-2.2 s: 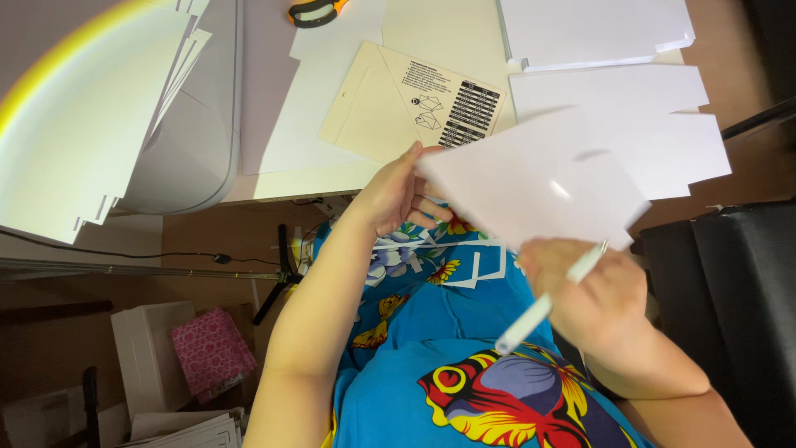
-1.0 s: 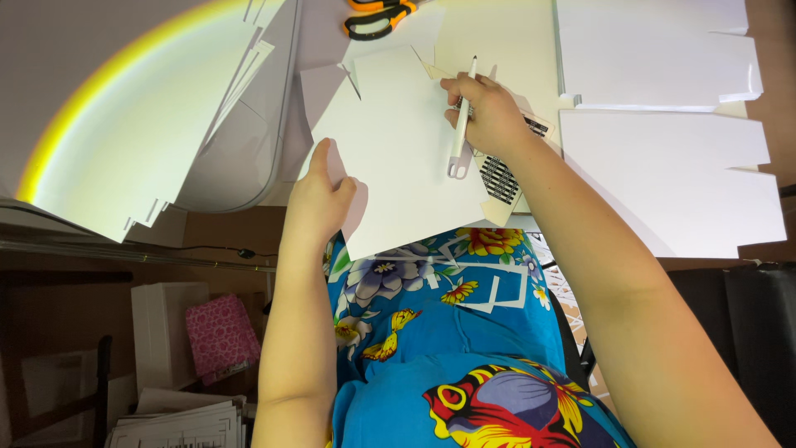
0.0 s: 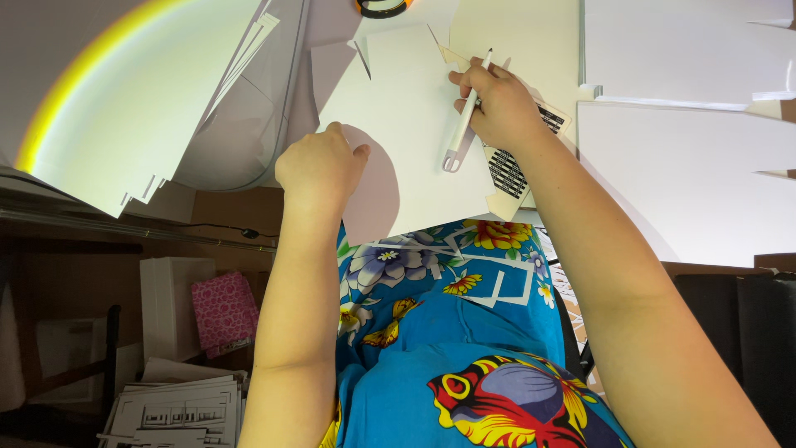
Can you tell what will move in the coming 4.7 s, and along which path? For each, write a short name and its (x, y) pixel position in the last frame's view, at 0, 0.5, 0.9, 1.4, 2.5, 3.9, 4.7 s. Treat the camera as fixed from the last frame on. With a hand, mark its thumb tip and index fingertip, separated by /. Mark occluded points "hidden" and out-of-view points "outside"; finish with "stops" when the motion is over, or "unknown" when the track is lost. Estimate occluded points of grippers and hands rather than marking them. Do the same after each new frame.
white pen-shaped craft tool: (468, 112) (468, 113) (471, 112) (471, 109) (517, 161) (509, 203) (491, 62)
left hand: (361, 145)/(334, 149) (359, 147)/(335, 143) (392, 121)/(379, 100) (444, 108)/(439, 81) stops
right hand: (462, 103)/(471, 98) (463, 105)/(473, 97) (464, 105)/(473, 99) (467, 101)/(473, 96) (493, 167)/(511, 134) (480, 217)/(502, 183) (463, 59)/(456, 62)

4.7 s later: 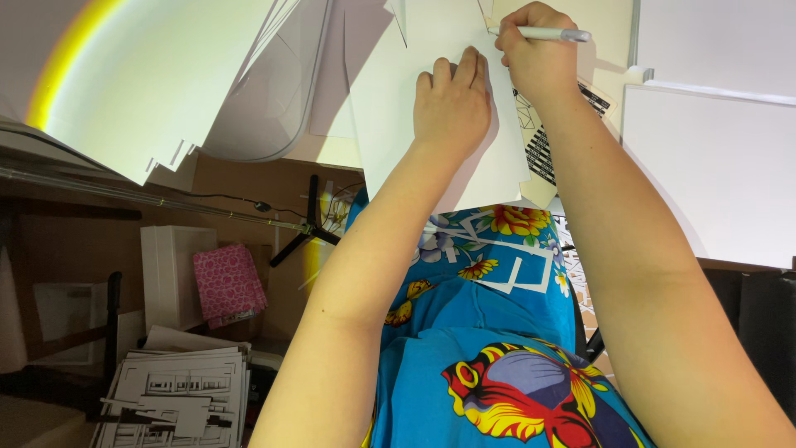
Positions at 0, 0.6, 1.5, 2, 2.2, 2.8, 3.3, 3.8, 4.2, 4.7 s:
white notched cardboard sheet: (435, 102) (438, 103) (442, 110) (483, 100) (504, 96) (517, 96) stops
white pen-shaped craft tool: (541, 34) (561, 98) (589, 125) (610, 56) (626, 47) (606, 61) (615, 62) stops
left hand: (481, 86)/(477, 51) (481, 85)/(478, 50) (489, 95)/(485, 53) (530, 170)/(559, 134) (575, 179)/(586, 131) (491, 82)/(481, 45) stops
right hand: (511, 29)/(502, 32) (529, 93)/(519, 99) (555, 106)/(551, 102) (566, 49)/(580, 57) (585, 57)/(603, 41) (578, 60)/(600, 48) (584, 59)/(605, 46) stops

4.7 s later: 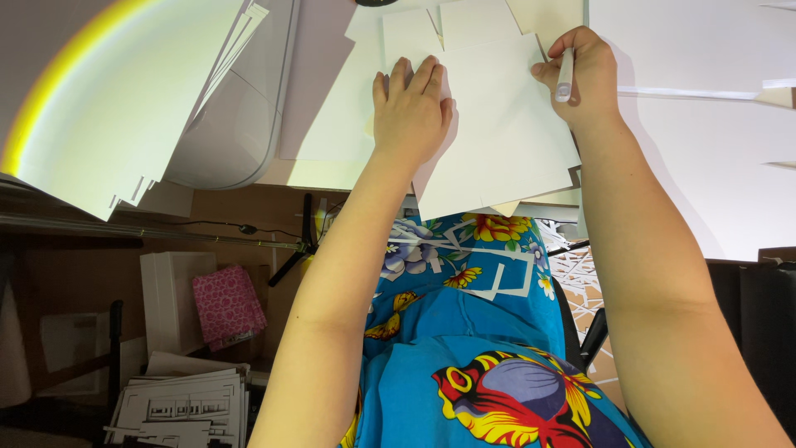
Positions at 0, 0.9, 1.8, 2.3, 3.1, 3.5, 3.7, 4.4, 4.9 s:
white pen-shaped craft tool: (566, 73) (557, 186) (568, 182) (575, 181) (546, 61) (548, 62) stops
right hand: (537, 70)/(555, 60) (529, 202)/(536, 178) (539, 189)/(548, 169) (544, 186)/(556, 166) (530, 61)/(554, 47) (534, 59)/(553, 49) stops

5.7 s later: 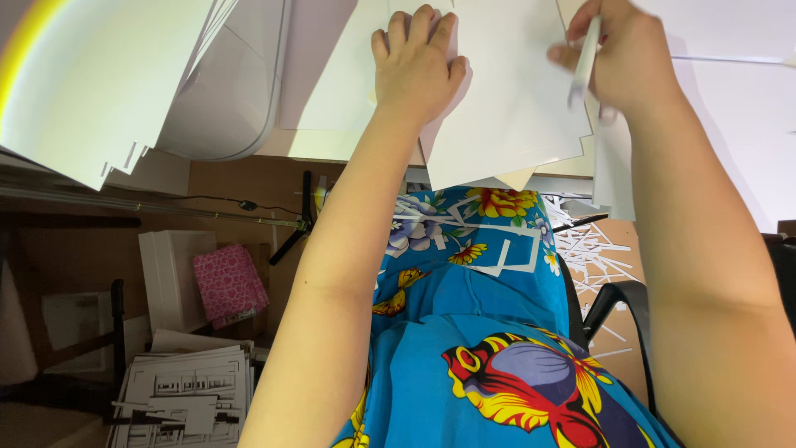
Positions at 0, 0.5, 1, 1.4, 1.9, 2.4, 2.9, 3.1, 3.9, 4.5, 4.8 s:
white pen-shaped craft tool: (585, 62) (618, 97) (536, 133) (514, 183) (514, 184) (555, 88) (507, 13) (499, 12) (540, 117) (597, 71) (566, 14)
right hand: (556, 61)/(573, 39) (573, 76)/(560, 71) (499, 146)/(505, 117) (473, 185)/(505, 160) (473, 183)/(507, 161) (528, 60)/(505, 44) (470, 11)/(466, 7) (473, 12)/(461, 17) (506, 110)/(494, 111) (558, 46)/(552, 51) outside

